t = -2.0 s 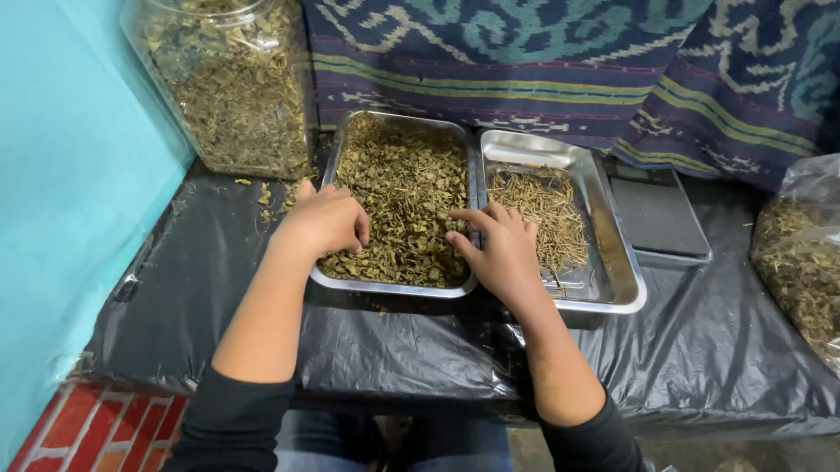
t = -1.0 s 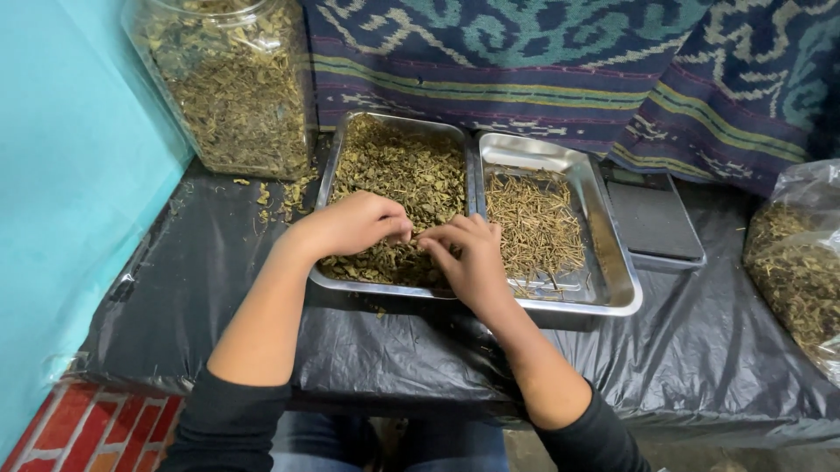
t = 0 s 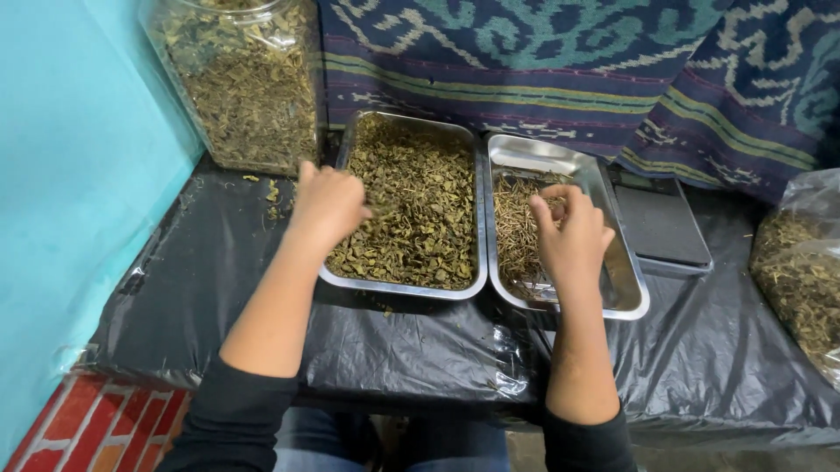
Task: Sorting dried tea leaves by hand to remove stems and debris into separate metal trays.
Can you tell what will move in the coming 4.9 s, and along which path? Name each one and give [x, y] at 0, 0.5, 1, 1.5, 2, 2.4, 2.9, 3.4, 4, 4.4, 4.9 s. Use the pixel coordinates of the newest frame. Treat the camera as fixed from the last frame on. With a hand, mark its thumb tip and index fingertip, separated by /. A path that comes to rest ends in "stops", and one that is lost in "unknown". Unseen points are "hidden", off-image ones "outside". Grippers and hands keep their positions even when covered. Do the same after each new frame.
left hand: [368, 223]/[353, 216] [379, 178]/[392, 180] [402, 198]/[399, 197] [419, 191]/[421, 188] [419, 181]/[419, 180] [412, 220]/[413, 207] [401, 235]/[394, 233] [411, 203]/[409, 212] [406, 229]/[401, 232] [367, 246]/[379, 244] [373, 251]/[376, 254]
right hand: [532, 200]/[544, 201] [518, 204]/[534, 193] [507, 208]/[525, 191] [495, 212]/[511, 192] [493, 213]/[507, 195] [488, 218]/[499, 195] [487, 219]/[499, 195] [481, 218]/[489, 195] [492, 216]/[499, 218] [507, 219]/[517, 199] [501, 218]/[510, 197]

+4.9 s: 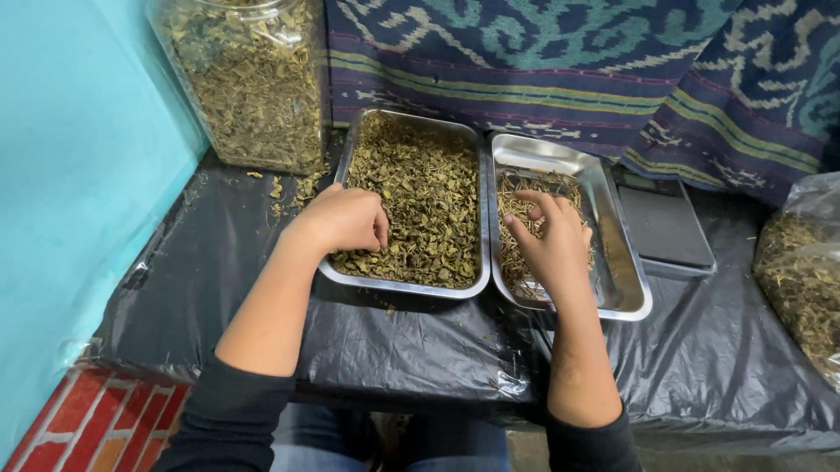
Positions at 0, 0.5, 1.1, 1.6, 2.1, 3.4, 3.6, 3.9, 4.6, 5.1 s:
small dried tea stem: hidden hidden [418, 213] [454, 226] [457, 223] hidden hidden hidden hidden hidden
left hand: [379, 250]/[381, 253] [393, 227]/[388, 234] [420, 211]/[421, 214] [458, 220]/[451, 221] [459, 222]/[446, 220] [368, 203]/[366, 201] [375, 200]/[369, 198] [377, 170]/[372, 174] [367, 199]/[363, 196] [382, 167]/[382, 175]
right hand: [507, 219]/[516, 198] [503, 221]/[511, 199] [487, 226]/[491, 203] [450, 235]/[453, 230] [459, 228]/[458, 224] [532, 208]/[531, 192] stops

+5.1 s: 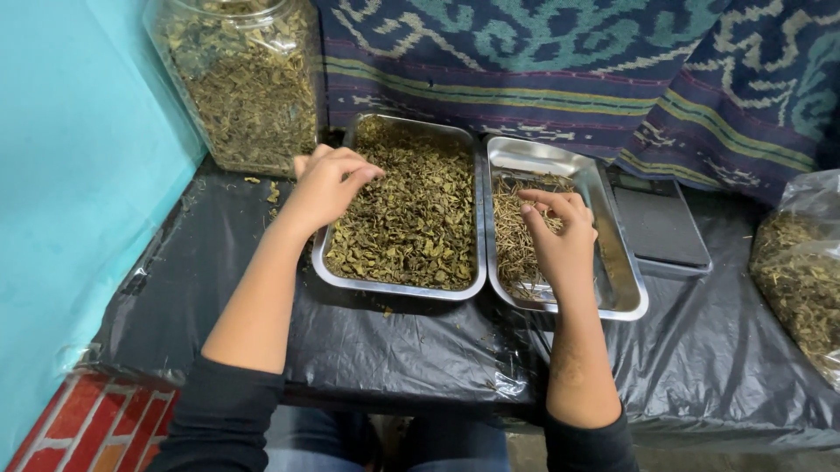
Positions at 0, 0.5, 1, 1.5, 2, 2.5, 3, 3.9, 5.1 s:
left hand: [378, 169]/[378, 177] [385, 233]/[391, 216] [377, 202]/[387, 196] [392, 211]/[392, 211] [369, 184]/[381, 170] [394, 204]/[386, 204] [394, 190]/[393, 191] [391, 188]/[400, 180] [422, 262]/[444, 242]
right hand: [523, 210]/[520, 195] [516, 212]/[515, 195] [516, 212]/[517, 194] [511, 213]/[512, 196] [512, 215]/[511, 197] [508, 217]/[507, 201] [504, 217]/[503, 200] [556, 212]/[558, 204] [534, 201]/[536, 188]

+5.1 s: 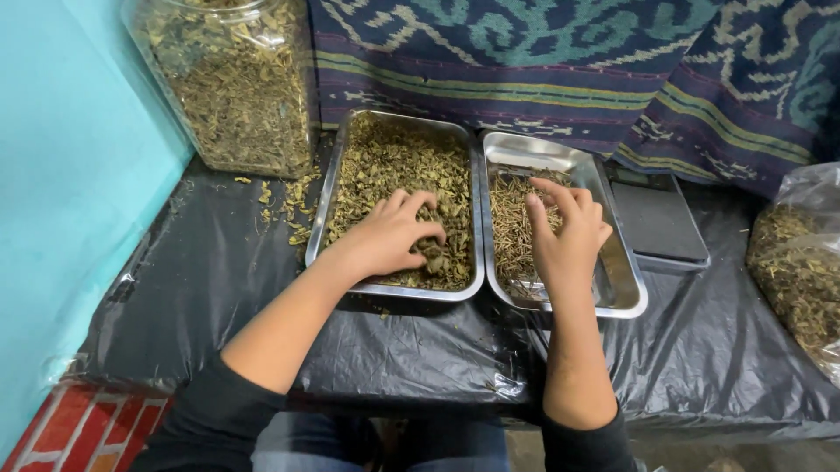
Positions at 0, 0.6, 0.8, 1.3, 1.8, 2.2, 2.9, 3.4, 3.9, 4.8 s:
small dried tea stem: hidden hidden hidden hidden [446, 220] [504, 204] hidden hidden hidden hidden
small dried tea stem: hidden hidden hidden hidden hidden hidden hidden hidden [408, 203] [447, 213]
left hand: [418, 262]/[440, 241] [384, 205]/[403, 187] [405, 234]/[423, 235] [410, 233]/[406, 233] [447, 226]/[448, 208] [411, 195]/[420, 194] [405, 206]/[403, 213] [406, 210]/[417, 200] [405, 201]/[405, 203] [436, 212]/[436, 188]
right hand: [530, 198]/[532, 185] [533, 195]/[540, 182] [531, 194]/[538, 182] [526, 196]/[533, 185] [457, 238]/[455, 217] [507, 205]/[510, 205] [522, 211]/[531, 187] [514, 213]/[518, 194] [513, 213]/[516, 194] [463, 232]/[464, 219]

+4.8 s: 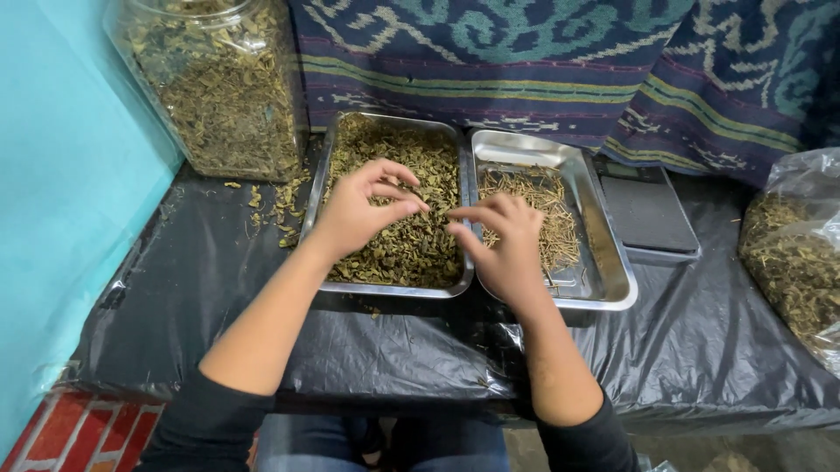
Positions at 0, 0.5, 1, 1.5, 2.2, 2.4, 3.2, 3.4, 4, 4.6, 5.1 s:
small dried tea stem: [430, 211] [502, 204] hidden hidden hidden hidden hidden hidden hidden hidden hidden
left hand: [419, 210]/[419, 186] [399, 192]/[412, 176] [374, 206]/[383, 205] [402, 253]/[406, 247] [414, 235]/[409, 231] [418, 236]/[412, 235] [421, 233]/[415, 234] [425, 238]/[419, 234] [413, 282]/[413, 245] [377, 197]/[392, 197] [393, 234]/[392, 237]
right hand: [447, 229]/[449, 216] [506, 213]/[505, 201] [523, 210]/[534, 178] [514, 209]/[526, 177] [487, 215]/[490, 189] [446, 234]/[441, 215] [514, 209]/[511, 195] [435, 240]/[434, 232] [503, 218]/[515, 191] [497, 215]/[506, 192] [493, 216]/[501, 193]

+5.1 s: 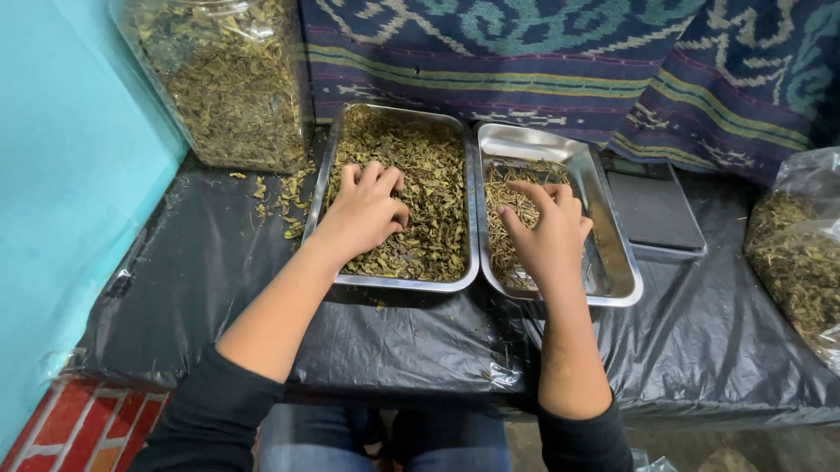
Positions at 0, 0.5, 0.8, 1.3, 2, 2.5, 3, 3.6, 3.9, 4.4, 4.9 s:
small dried tea stem: hidden [437, 225] [488, 201] hidden hidden hidden hidden hidden hidden hidden hidden
small dried tea stem: hidden hidden hidden hidden [421, 226] [432, 231] [527, 194] hidden hidden hidden hidden
small dried tea stem: hidden hidden hidden hidden hidden hidden hidden [422, 212] [436, 227] [500, 200] hidden
left hand: [398, 228]/[396, 230] [430, 224]/[424, 223] [402, 194]/[415, 183] [398, 206]/[404, 209] [420, 224]/[409, 221] [437, 233]/[420, 225] [414, 225]/[420, 215] [422, 209]/[411, 210] [438, 225]/[419, 228] [425, 205]/[423, 194] [421, 202]/[413, 192]
right hand: [500, 211]/[508, 188] [441, 234]/[443, 223] [485, 205]/[492, 213] [497, 205]/[511, 192] [472, 217]/[482, 195] [435, 238]/[438, 231] [522, 203]/[535, 194] [493, 207]/[495, 199] [442, 238]/[439, 223] [500, 209]/[502, 198] [505, 204]/[510, 190]

